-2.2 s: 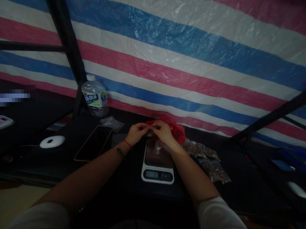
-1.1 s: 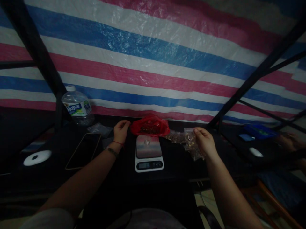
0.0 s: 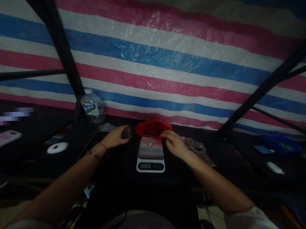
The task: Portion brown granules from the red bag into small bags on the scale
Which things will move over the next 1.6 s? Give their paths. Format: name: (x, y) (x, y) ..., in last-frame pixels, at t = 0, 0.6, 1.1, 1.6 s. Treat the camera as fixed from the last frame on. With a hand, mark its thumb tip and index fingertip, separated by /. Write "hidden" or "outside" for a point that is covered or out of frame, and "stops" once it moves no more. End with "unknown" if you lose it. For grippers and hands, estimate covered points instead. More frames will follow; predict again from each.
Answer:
small clear zip bag: (126, 134) (148, 133) (147, 135) (134, 138)
left hand: (129, 139)/(130, 127) (149, 138)/(152, 127) (150, 140)/(152, 128) (138, 142)/(139, 136)
right hand: (168, 140)/(159, 138) (149, 131)/(146, 133) (148, 135)/(146, 132) (165, 131)/(160, 131)

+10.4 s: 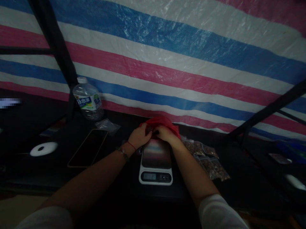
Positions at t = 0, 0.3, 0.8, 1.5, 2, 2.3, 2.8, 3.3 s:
right hand: (156, 135)/(152, 136) (155, 133)/(151, 132) (152, 134)/(148, 134) (154, 128)/(150, 126) (152, 129)/(148, 128) (154, 127)/(149, 127) (157, 129)/(151, 128) (151, 135)/(147, 134)

